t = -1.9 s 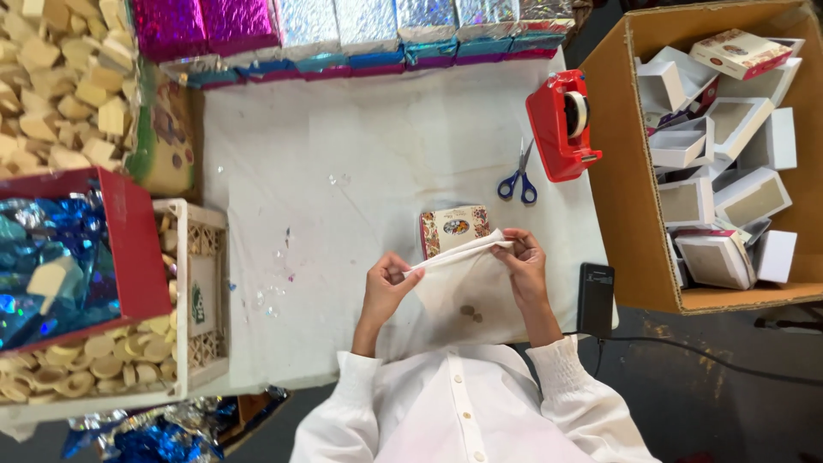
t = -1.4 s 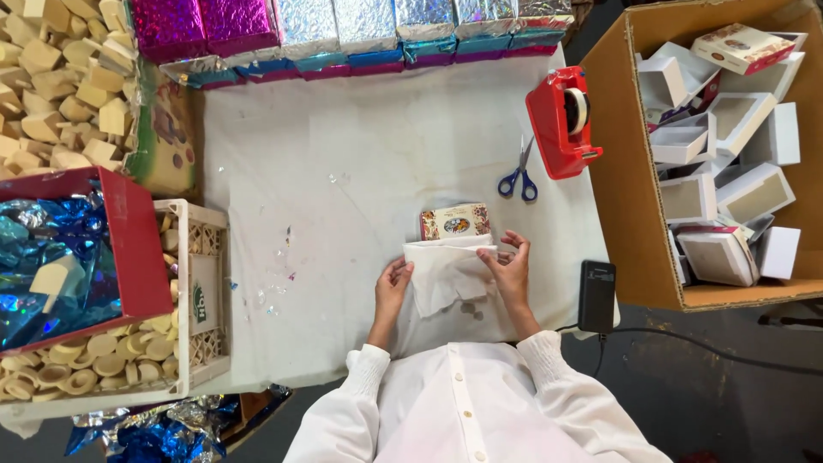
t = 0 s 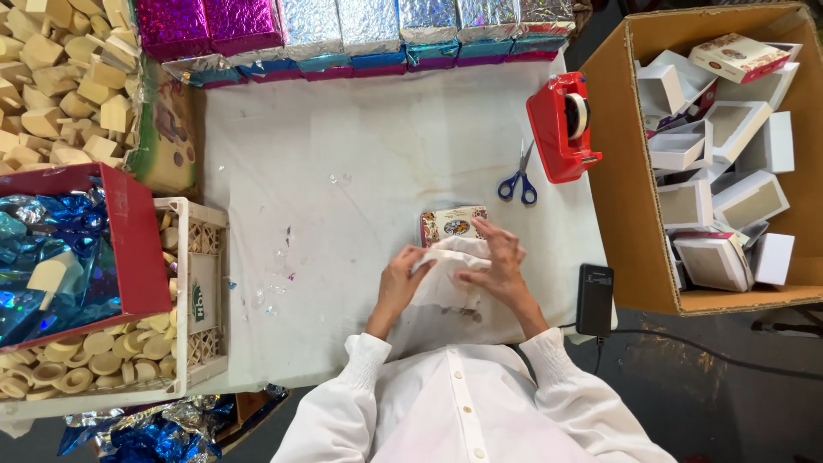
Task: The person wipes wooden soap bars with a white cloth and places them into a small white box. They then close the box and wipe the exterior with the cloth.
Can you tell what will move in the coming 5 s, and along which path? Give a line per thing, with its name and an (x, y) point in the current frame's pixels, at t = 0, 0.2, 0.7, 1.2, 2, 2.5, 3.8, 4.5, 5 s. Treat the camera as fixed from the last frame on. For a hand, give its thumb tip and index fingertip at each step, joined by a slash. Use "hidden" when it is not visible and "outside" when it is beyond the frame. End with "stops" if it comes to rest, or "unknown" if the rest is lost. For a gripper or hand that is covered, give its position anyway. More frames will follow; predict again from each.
white cloth: (450, 268) (446, 261) (451, 254) (451, 252) (450, 265) (442, 257) (469, 234) stops
left hand: (433, 261)/(428, 250) (443, 262)/(439, 244) (417, 248)/(410, 251) (416, 264)/(418, 249) (399, 260)/(418, 256) (435, 265)/(428, 246) (445, 270)/(425, 234) stops
right hand: (462, 271)/(478, 221) (452, 265)/(453, 237) (472, 238)/(469, 232) (484, 254)/(481, 245) (487, 247)/(480, 245) (458, 251)/(463, 229) (452, 244)/(455, 215) (464, 242)/(462, 226) (463, 246)/(453, 231)

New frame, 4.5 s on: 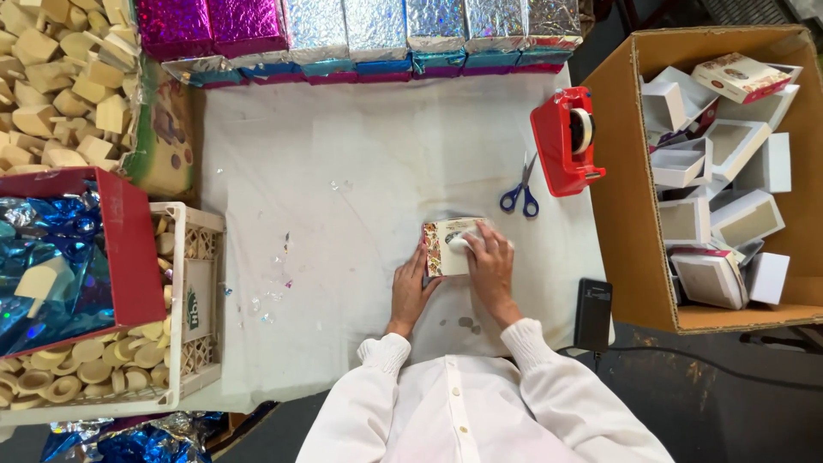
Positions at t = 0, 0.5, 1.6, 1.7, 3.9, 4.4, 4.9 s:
white cloth: (467, 243) (465, 243) (461, 227) (454, 230) stops
right hand: (465, 252)/(464, 236) (464, 256)/(455, 240) (464, 243)/(459, 218) (458, 244)/(452, 220) (451, 248)/(442, 226) stops

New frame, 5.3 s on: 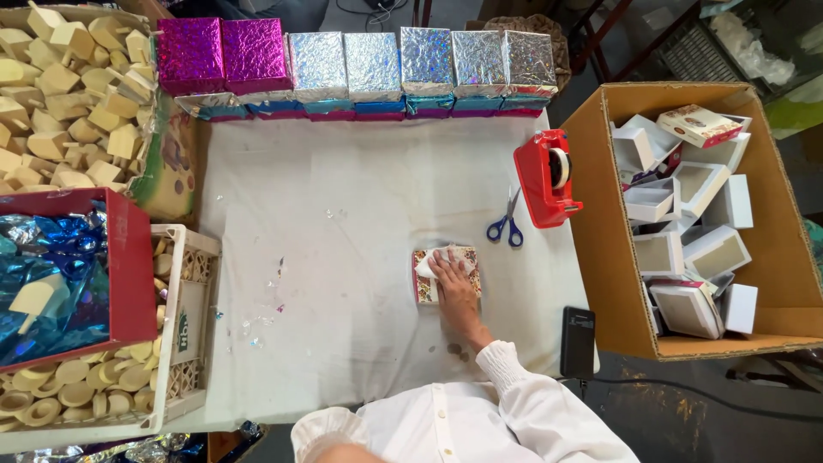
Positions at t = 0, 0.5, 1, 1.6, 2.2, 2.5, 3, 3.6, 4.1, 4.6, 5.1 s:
white cloth: (436, 265) (437, 271) (434, 262) (433, 259) (439, 263) (452, 282) (435, 283) (430, 269) (435, 287) (429, 278) (436, 273)
left hand: (391, 409)/(411, 408) (444, 307)/(416, 259) (439, 302)/(414, 267) stops
right hand: (437, 279)/(429, 258) (440, 290)/(429, 267) (436, 279)/(431, 255) (437, 277)/(428, 251) (447, 280)/(437, 255) (457, 299)/(443, 274) (441, 303)/(428, 277) (436, 288)/(426, 259) (445, 307)/(430, 280) (441, 297)/(429, 268) (446, 290)/(435, 264)

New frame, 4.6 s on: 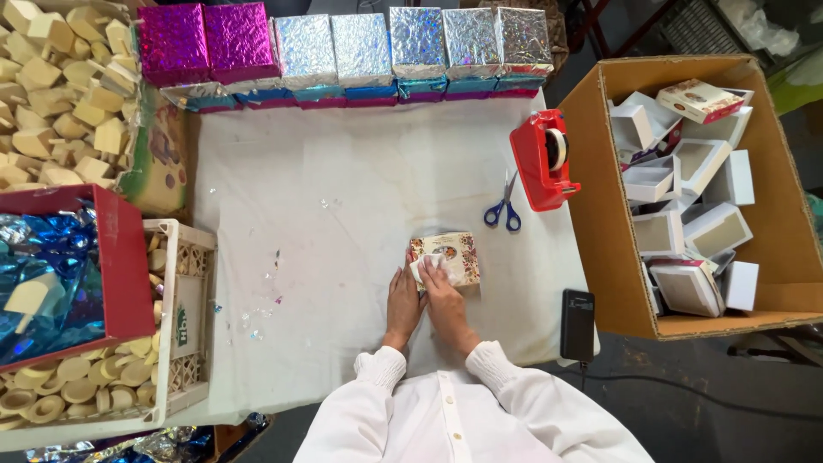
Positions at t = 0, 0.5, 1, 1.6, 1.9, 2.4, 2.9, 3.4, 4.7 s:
white cloth: (428, 269) (435, 264) (440, 276) (437, 274) (455, 247) (448, 268) (421, 248) (432, 268) (437, 275)
right hand: (441, 287)/(428, 258) (445, 280)/(434, 255) (451, 291)/(445, 261) (448, 291)/(436, 262) (460, 269)/(445, 241) (456, 287)/(441, 261) (431, 269)/(415, 241) (442, 293)/(432, 261) (447, 297)/(436, 268)

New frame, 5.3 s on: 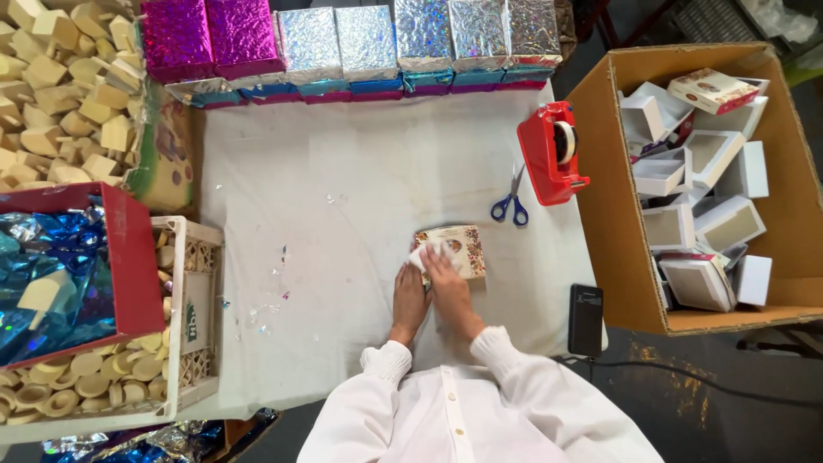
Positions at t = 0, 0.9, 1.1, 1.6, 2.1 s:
white cloth: (428, 257) (457, 267) (452, 233) (450, 270) (472, 264)
right hand: (443, 274)/(430, 246) (467, 282)/(454, 257) (457, 250)/(446, 228) (453, 288)/(436, 269) (475, 281)/(461, 263)

